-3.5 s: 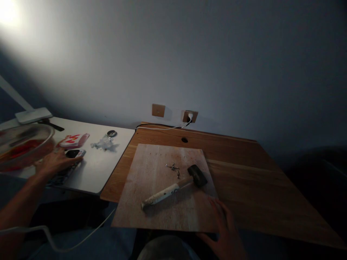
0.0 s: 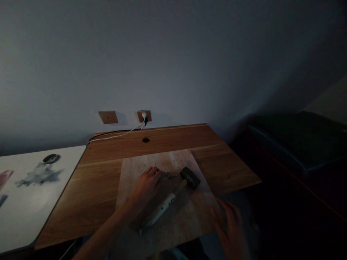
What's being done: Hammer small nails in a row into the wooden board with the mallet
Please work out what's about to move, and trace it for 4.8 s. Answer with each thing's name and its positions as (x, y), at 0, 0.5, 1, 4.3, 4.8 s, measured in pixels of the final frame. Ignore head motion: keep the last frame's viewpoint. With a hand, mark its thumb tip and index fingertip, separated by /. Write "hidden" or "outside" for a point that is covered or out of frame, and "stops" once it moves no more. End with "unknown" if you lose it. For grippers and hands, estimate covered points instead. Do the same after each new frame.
black-headed mallet with pale handle: (174, 195) (174, 195) (174, 197) (208, 202) (209, 203)
left hand: (159, 180)/(164, 177) (170, 184)/(178, 182) (165, 185)/(175, 179) (180, 159)/(183, 159) (179, 159)/(182, 159)
right hand: (215, 211)/(216, 201) (185, 209)/(182, 196) (169, 199)/(169, 194) (200, 192)/(200, 189) (202, 192)/(202, 190)

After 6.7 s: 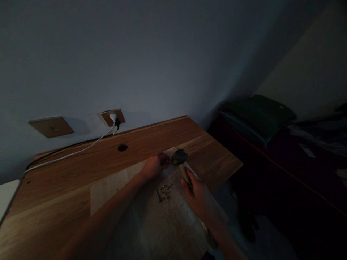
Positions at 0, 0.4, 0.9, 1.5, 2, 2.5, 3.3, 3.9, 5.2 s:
black-headed mallet with pale handle: (188, 181) (189, 182) (191, 181) (189, 181) (191, 180) (192, 184) (192, 187) (192, 187) (188, 189)
small metal nail: hidden hidden hidden hidden hidden hidden (163, 173) (162, 164) (160, 165)
left hand: (167, 164)/(169, 161) (166, 163)/(169, 162) (166, 164)/(169, 162) (167, 164)/(169, 162) (165, 164)/(169, 162) (166, 164)/(169, 159) (157, 177)/(162, 176) (157, 166)/(163, 164) (162, 167)/(162, 160)
right hand: (183, 179)/(183, 168) (183, 180)/(183, 168) (186, 179)/(184, 167) (184, 180)/(182, 166) (185, 177)/(184, 164) (188, 183)/(186, 170) (188, 186)/(187, 173) (189, 186)/(187, 174) (183, 188)/(181, 173)

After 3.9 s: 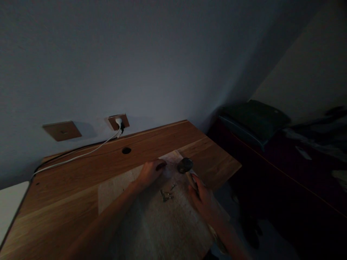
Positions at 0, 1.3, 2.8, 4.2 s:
black-headed mallet with pale handle: (195, 187) (191, 188) (193, 192) (186, 195)
left hand: (161, 168)/(166, 166) (165, 168)/(165, 162) (154, 172)/(158, 173) (163, 185)/(164, 183)
right hand: (191, 186)/(190, 175) (186, 187)/(184, 173) (190, 192)/(189, 180) (184, 197)/(180, 182)

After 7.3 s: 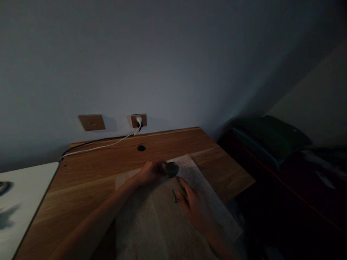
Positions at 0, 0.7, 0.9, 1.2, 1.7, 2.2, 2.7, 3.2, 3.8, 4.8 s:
black-headed mallet with pale handle: (183, 191) (191, 197) (190, 197) (190, 197) (190, 197) (190, 197) (190, 197) (189, 197) (175, 193) (195, 199)
small metal nail: hidden hidden hidden (173, 189) (159, 171) (159, 172) (162, 172) (159, 171) hidden (159, 176)
left hand: (161, 175)/(167, 165) (162, 178)/(165, 172) (167, 186)/(169, 186) (166, 189)/(167, 193) (150, 175)/(154, 178) (152, 175)/(156, 178) (154, 176)/(159, 177) (153, 175)/(156, 175) (154, 180)/(158, 174) (176, 201)/(176, 200)
right hand: (180, 191)/(176, 178) (189, 197)/(185, 183) (189, 197)/(185, 184) (188, 197)/(185, 184) (189, 197)/(184, 183) (189, 197)/(185, 184) (189, 197)/(185, 183) (187, 197)/(183, 184) (172, 194)/(169, 179) (192, 200)/(188, 185)

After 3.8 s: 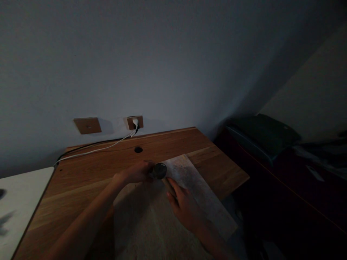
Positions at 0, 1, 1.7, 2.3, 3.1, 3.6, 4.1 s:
black-headed mallet with pale handle: (172, 192) (192, 197) stops
small metal nail: hidden hidden (173, 194) (161, 179) (151, 175) (152, 176) (149, 177)
left hand: (151, 180)/(155, 175) (173, 200)/(173, 199) (167, 197)/(171, 201) (155, 183)/(158, 185) (143, 177)/(147, 181) (145, 177)/(149, 182) (147, 180)/(151, 178)
right hand: (169, 193)/(165, 179) (189, 198)/(185, 184) stops

